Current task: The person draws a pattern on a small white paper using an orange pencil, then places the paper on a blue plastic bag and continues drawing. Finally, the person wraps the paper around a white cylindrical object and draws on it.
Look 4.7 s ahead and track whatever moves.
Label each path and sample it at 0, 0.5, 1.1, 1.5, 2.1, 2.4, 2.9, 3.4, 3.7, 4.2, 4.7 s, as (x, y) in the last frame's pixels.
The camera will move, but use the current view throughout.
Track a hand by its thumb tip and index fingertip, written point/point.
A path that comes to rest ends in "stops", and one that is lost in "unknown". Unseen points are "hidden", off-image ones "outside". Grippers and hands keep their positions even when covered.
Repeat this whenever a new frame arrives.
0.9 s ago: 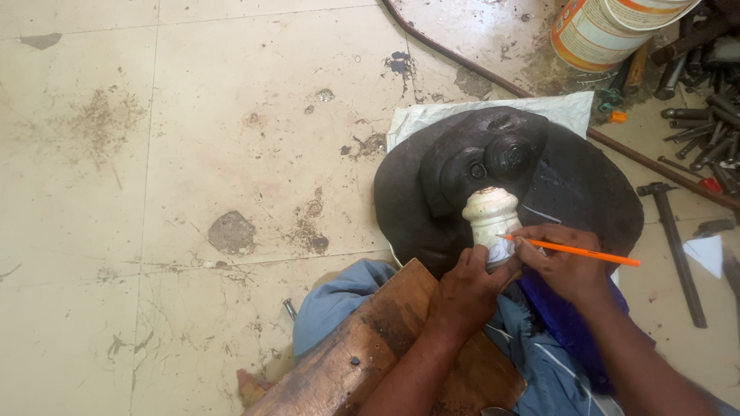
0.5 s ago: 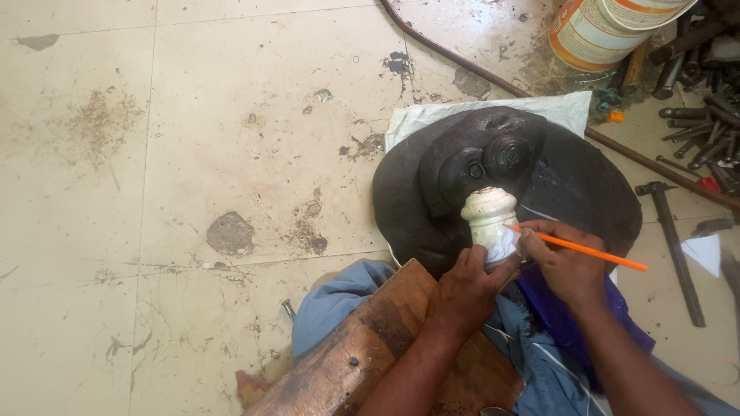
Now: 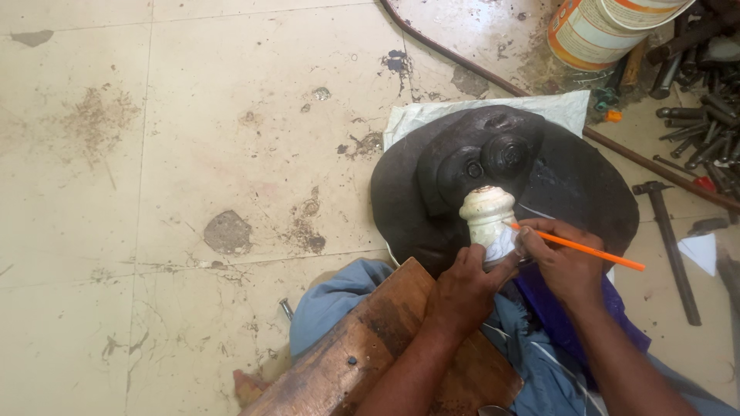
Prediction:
right hand: (526, 231)/(523, 225) (520, 239)/(518, 231) (519, 245)/(516, 237) (518, 243)/(516, 234) (519, 243)/(517, 235) (519, 241)/(517, 231) (519, 243)/(517, 234) (520, 242)/(517, 234) (519, 242)/(517, 233) (525, 234)/(523, 228) (528, 229)/(524, 222)

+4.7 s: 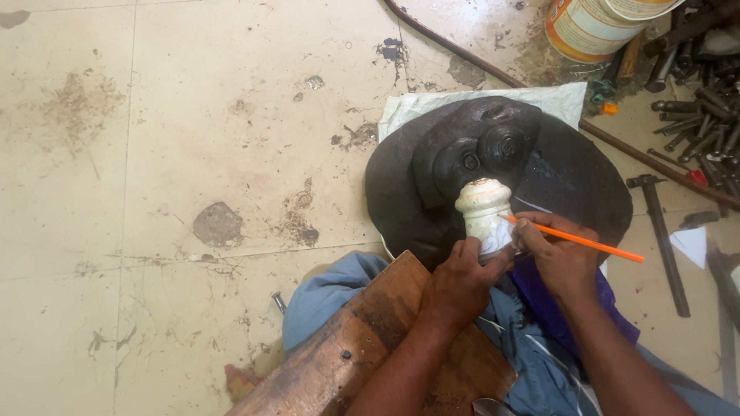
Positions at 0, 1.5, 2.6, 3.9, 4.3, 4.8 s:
orange pencil: (573, 238) (562, 240) (547, 284) (532, 287) stops
left hand: (497, 269)/(512, 247) (497, 268)/(513, 243) (473, 271)/(503, 243) (462, 277)/(498, 248) stops
right hand: (524, 224)/(520, 217) (513, 239)/(510, 231) (521, 252)/(518, 238) (503, 263)/(504, 248) stops

